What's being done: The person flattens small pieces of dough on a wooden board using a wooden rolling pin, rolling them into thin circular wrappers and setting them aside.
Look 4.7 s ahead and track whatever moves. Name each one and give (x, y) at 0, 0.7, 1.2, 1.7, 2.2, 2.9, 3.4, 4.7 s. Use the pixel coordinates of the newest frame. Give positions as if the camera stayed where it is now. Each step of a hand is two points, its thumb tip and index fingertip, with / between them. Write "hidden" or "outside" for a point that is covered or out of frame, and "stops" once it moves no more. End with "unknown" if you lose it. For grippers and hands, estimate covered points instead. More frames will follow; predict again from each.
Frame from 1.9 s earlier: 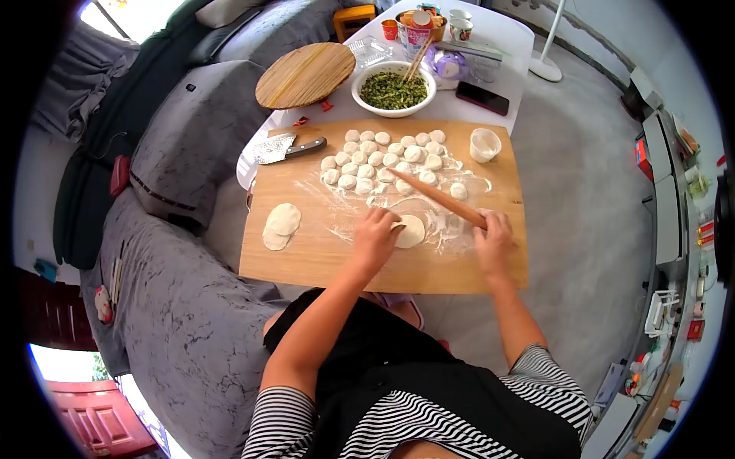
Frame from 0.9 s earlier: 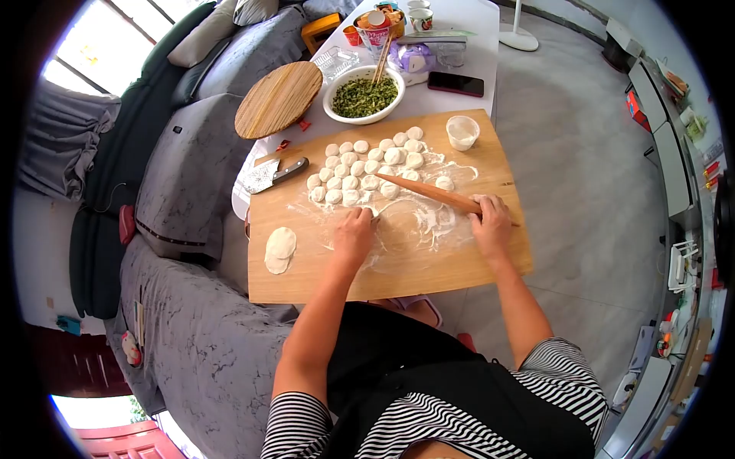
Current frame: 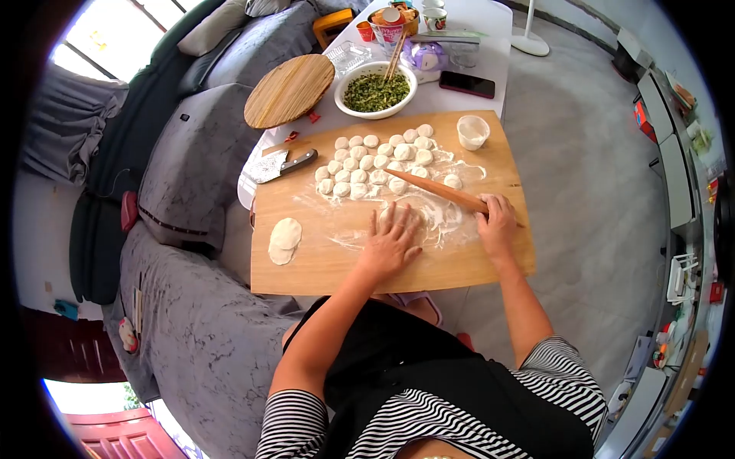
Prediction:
wooden rolling pin: (446, 193) (446, 194) (417, 230) (407, 226) (401, 209) (405, 219) (412, 233) (403, 211)
flat round dough wrapper: (396, 223) (401, 228) (374, 241) stops
left hand: (418, 248)/(409, 212) (422, 257)/(413, 218) (390, 254)/(378, 222) (381, 237)/(361, 212) (376, 217)/(353, 194) (375, 226)/(357, 200) (389, 246)/(368, 215) (377, 222)/(354, 197)
right hand: (479, 213)/(482, 198) (479, 213)/(482, 198) (449, 237)/(445, 220) (432, 233)/(439, 199) (424, 201)/(434, 168) (427, 225)/(435, 193) (441, 233)/(440, 209) (421, 201)/(427, 169)

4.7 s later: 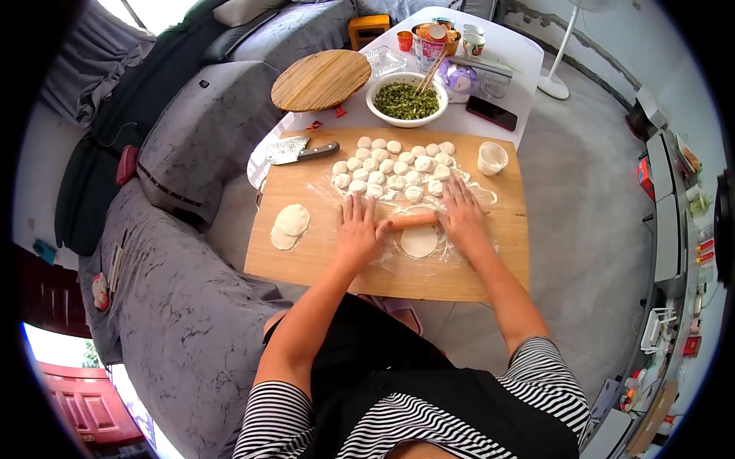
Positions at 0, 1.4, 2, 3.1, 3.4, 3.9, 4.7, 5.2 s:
wooden rolling pin: (416, 219) (422, 239) (424, 260) (417, 238) (419, 238) (421, 240) (459, 199) (460, 199)
flat round dough wrapper: (419, 239) (419, 239) (419, 239) (419, 239) (419, 239) (419, 239) (415, 247) (381, 224)
left hand: (389, 225)/(370, 196) (390, 240)/(375, 213) (390, 278)/(378, 243) (384, 251)/(371, 222) (382, 255)/(367, 225) (385, 249)/(369, 219) (417, 232)/(405, 217) (380, 209)/(372, 205)
right hand: (436, 213)/(447, 184) (447, 240)/(457, 212) (453, 265)/(462, 237) (440, 244)/(448, 213) (438, 235)/(446, 207) (447, 247)/(455, 220) (486, 231)/(492, 218) (489, 233)/(496, 220)

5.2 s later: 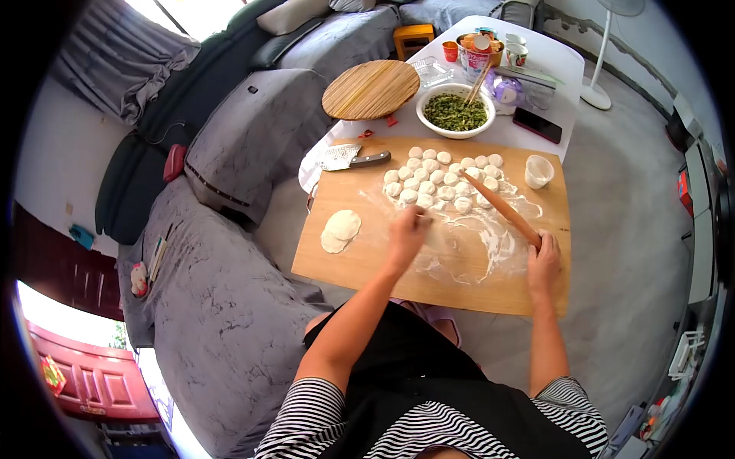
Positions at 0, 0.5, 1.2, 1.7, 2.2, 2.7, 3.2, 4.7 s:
wooden rolling pin: (506, 211) (505, 212) (503, 212) (504, 214) (503, 214) (502, 215) (479, 249) (463, 260)
flat round dough wrapper: (431, 233) (348, 226) stops
small round dough piece: (409, 196) (409, 196) (414, 220) (409, 219) (428, 231) (446, 241) (463, 252) (463, 252)
left hand: (429, 218)/(422, 214) (398, 210)/(387, 188) (421, 231)/(415, 219) (414, 224)/(415, 215) (446, 260)/(426, 229) (463, 282)/(475, 248) (456, 255)/(450, 234) (430, 261)/(420, 232)
right hand: (533, 246)/(540, 233) (533, 245)/(540, 233) (531, 245)/(540, 233) (531, 244)/(538, 233) (532, 246)/(539, 233) (529, 246)/(537, 236) (503, 265)/(506, 253) (483, 273)/(503, 243)

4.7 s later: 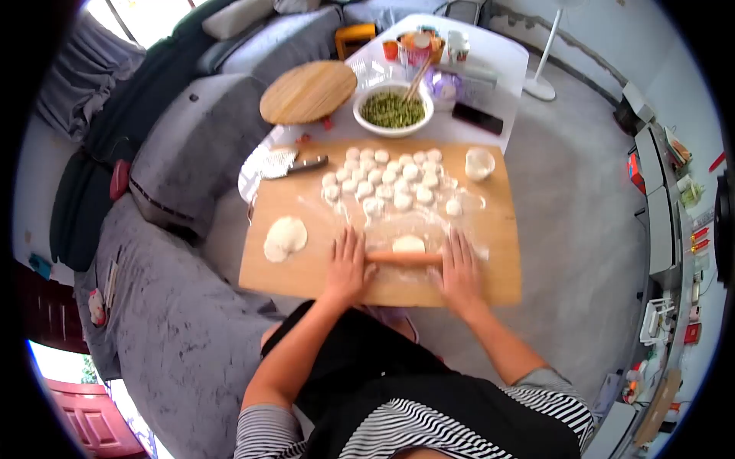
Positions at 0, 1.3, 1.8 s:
wooden rolling pin: (408, 258) (407, 250) (401, 231)
small round dough piece: (408, 247) (408, 247) (401, 231)
left hand: (375, 262)/(361, 234) (399, 260)/(383, 225) (374, 239)/(359, 209)
right hand: (429, 269)/(447, 238) (434, 260)/(440, 236) (425, 222)/(437, 192)

